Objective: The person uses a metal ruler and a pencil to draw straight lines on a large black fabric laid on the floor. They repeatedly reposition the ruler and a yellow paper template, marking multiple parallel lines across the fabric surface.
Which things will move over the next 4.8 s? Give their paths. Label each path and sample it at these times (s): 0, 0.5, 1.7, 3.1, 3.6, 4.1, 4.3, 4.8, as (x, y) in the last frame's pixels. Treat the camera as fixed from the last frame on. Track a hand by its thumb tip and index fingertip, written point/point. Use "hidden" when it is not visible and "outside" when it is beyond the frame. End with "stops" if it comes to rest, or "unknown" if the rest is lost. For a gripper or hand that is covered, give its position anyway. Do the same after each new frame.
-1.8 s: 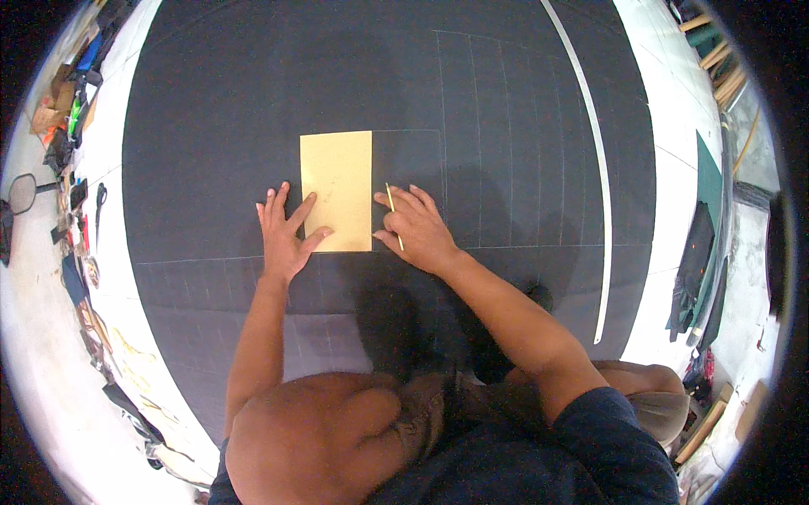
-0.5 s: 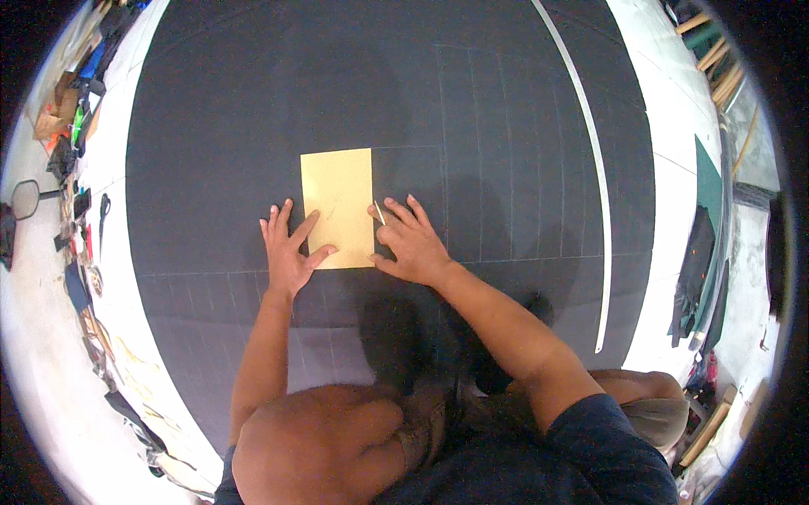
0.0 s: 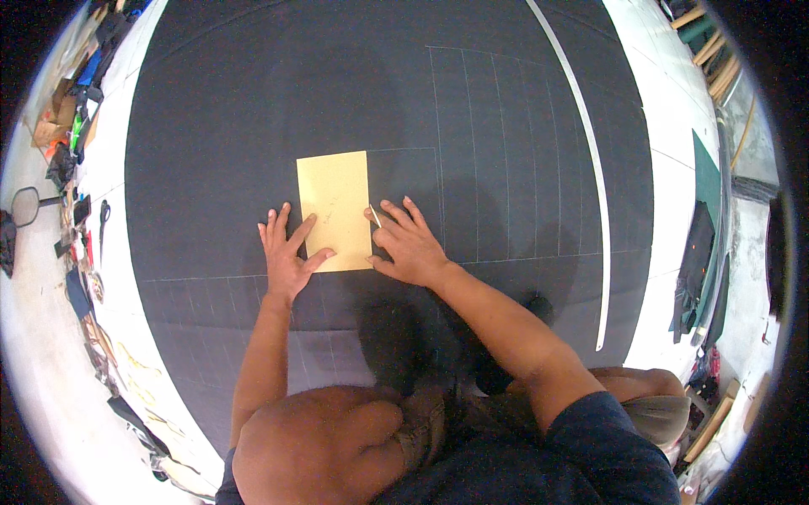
yellow paper template: (335, 211) (339, 210) (344, 191) (341, 207) stops
yellow pencil: (379, 223) (381, 224) (309, 240) (307, 154) (311, 146) (311, 155) (328, 159) (336, 145)
left hand: (333, 254)/(312, 218) (305, 240)/(288, 216) (374, 240)/(363, 212) (371, 238)/(361, 215) stops
right hand: (371, 259)/(384, 244) (370, 260)/(378, 239) (311, 238)/(305, 234) (300, 158)/(302, 151) (305, 151)/(308, 145) (307, 158)/(309, 152) (325, 159)/(328, 154) (330, 151)/(332, 146)

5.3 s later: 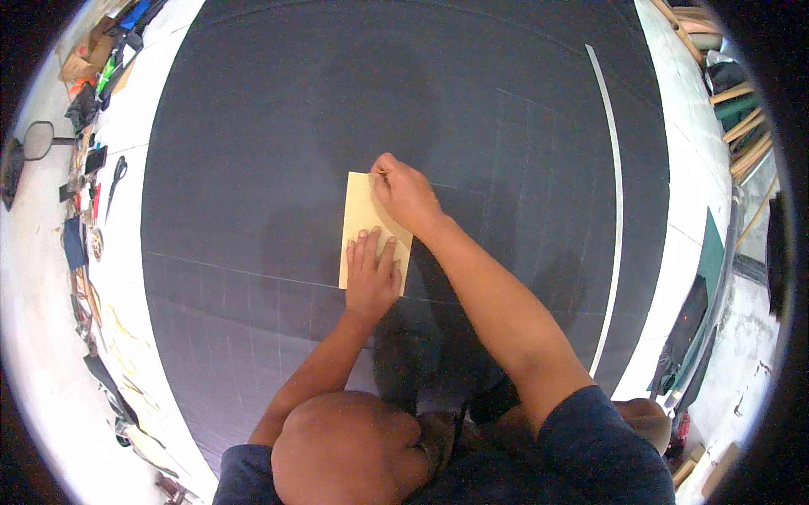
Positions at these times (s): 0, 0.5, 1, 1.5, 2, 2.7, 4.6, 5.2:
yellow paper template: (377, 226) (376, 226) (372, 224) (315, 227) (309, 242) (316, 225) (327, 223) (324, 219)
yellow pencil: (382, 173) (431, 180) (469, 182) (485, 210) (448, 277) (532, 266) (413, 273) (369, 295)
left hand: (394, 265)/(392, 239) (392, 263)/(389, 236) (391, 259)/(385, 232) (281, 249)/(268, 243) (271, 283)/(248, 273) (280, 275)/(254, 265) (333, 306)/(335, 271) (331, 300)/(332, 266)
right hand: (378, 175)/(381, 170) (424, 181)/(430, 178) (466, 177)/(461, 178) (484, 200)/(478, 205) (566, 421)/(440, 229) (509, 279)/(528, 274) (391, 275)/(399, 264) (350, 290)/(353, 275)

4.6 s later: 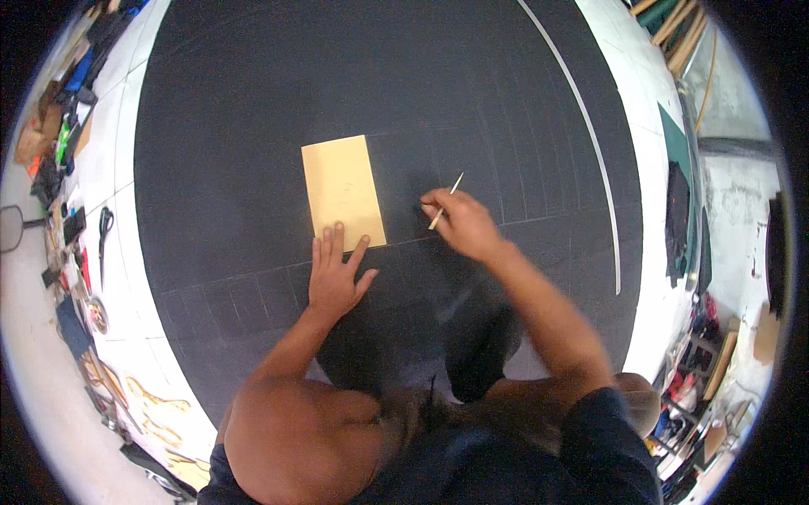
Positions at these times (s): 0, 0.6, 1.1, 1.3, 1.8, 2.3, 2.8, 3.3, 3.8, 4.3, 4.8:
yellow pencil: (445, 202) (406, 246) (402, 248) (399, 249) (405, 246) (406, 242) (367, 205) (323, 240) (326, 241) (309, 161) (310, 134)
left hand: (373, 272)/(365, 236) (369, 267)/(361, 232) (366, 269)/(360, 233) (366, 268)/(357, 232) (377, 277)/(365, 240) (378, 278)/(366, 239) (384, 276)/(370, 238) (388, 279)/(372, 240) (390, 281)/(375, 242) (388, 263)/(374, 235) (369, 245)/(364, 219)
right hand: (427, 210)/(429, 201) (387, 248)/(384, 232) (381, 253)/(380, 236) (381, 252)/(379, 234) (387, 246)/(386, 227) (390, 243)/(384, 225) (366, 202)/(356, 191) (321, 245)/(317, 236) (323, 249)/(323, 243) (304, 165)/(307, 161) (300, 136)/(305, 133)

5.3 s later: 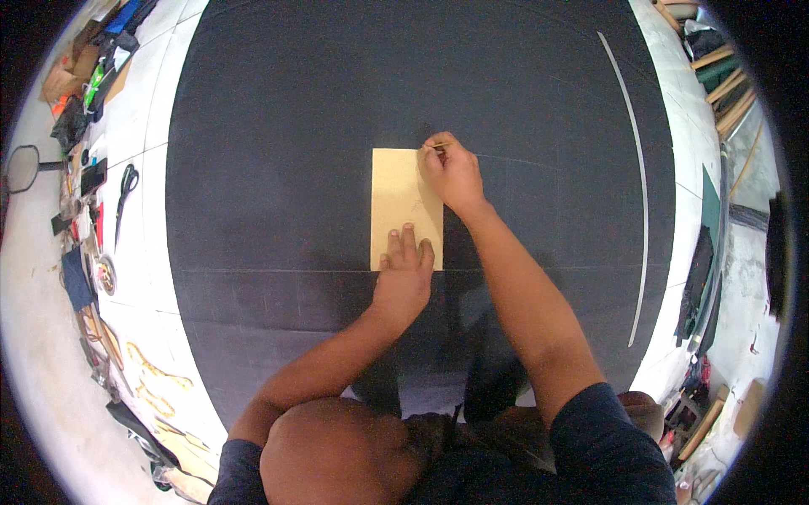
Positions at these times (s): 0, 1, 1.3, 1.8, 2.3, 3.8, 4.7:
yellow paper template: (407, 208) (404, 200) (404, 200) (289, 200) (301, 228) (335, 204) (335, 204)
yellow pencil: (437, 145) hidden hidden hidden hidden (378, 295) (379, 294)
left hand: (421, 268)/(421, 241) (409, 260)/(409, 233) (387, 240)/(395, 205) (325, 219)/(286, 199) (301, 258)/(293, 231) (335, 238)/(321, 212) (338, 241)/(320, 212)
right hand: (428, 148)/(430, 143) (505, 218)/(495, 217) (491, 236)/(490, 232) (497, 233)/(492, 236) (495, 238)/(489, 230) (373, 298)/(377, 292) (373, 297)/(376, 290)

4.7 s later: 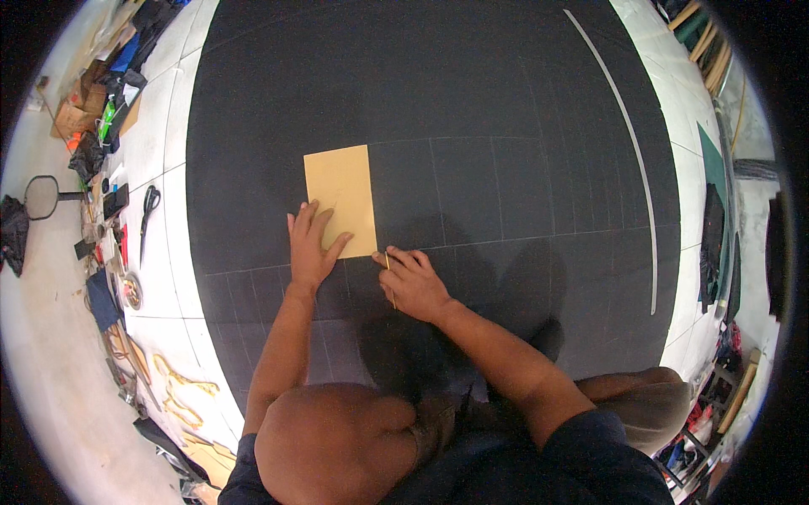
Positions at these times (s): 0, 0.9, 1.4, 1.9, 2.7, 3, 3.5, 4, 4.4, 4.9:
yellow pencil: (391, 280) (390, 280) (389, 277) (400, 273) (319, 247) (324, 251) (318, 208) (313, 165) (314, 148) (317, 150)
left hand: (347, 235)/(329, 211) (347, 235)/(331, 211) (358, 220)/(351, 201) (379, 225)/(364, 205) (382, 234)/(366, 210) stops
right hand: (385, 284)/(387, 277) (386, 283)/(386, 276) (387, 285)/(386, 276) (394, 276)/(390, 265) (320, 252)/(320, 249) (325, 256)/(323, 254) (324, 260)/(324, 257) (312, 171)/(311, 166) (310, 149)/(313, 146) (315, 152)/(314, 149)

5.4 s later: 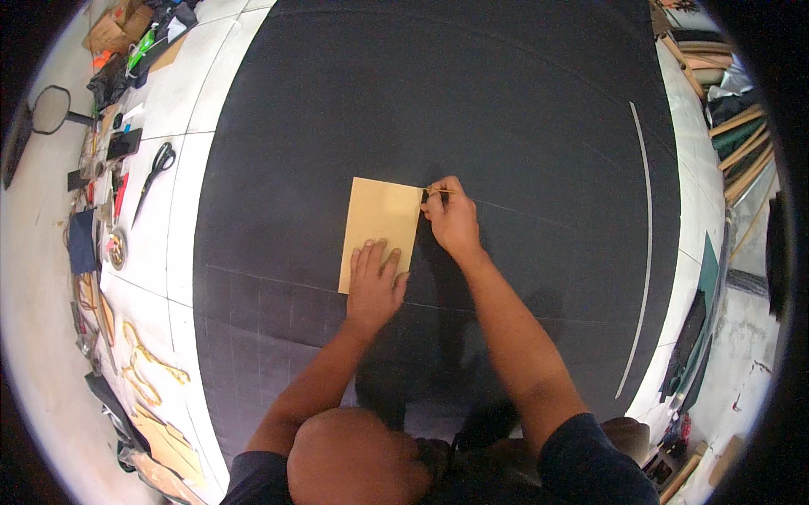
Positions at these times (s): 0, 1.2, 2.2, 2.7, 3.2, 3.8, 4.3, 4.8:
yellow paper template: (380, 232) (251, 214) (314, 223) (319, 222) (317, 222) (313, 225) stops
yellow pencil: (439, 191) (470, 271) (466, 280) (463, 278) (463, 276) (400, 294) (346, 285) (343, 282)
left hand: (403, 276)/(396, 251) (268, 245)/(248, 228) (314, 277)/(298, 254) (319, 277)/(302, 255) (314, 281)/(300, 263) stops
right hand: (433, 191)/(434, 191) (467, 269)/(460, 262) (465, 277)/(456, 276) (463, 280)/(454, 279) (461, 280)/(454, 279) (390, 304)/(384, 292) (348, 297)/(337, 278) (346, 301)/(336, 280)

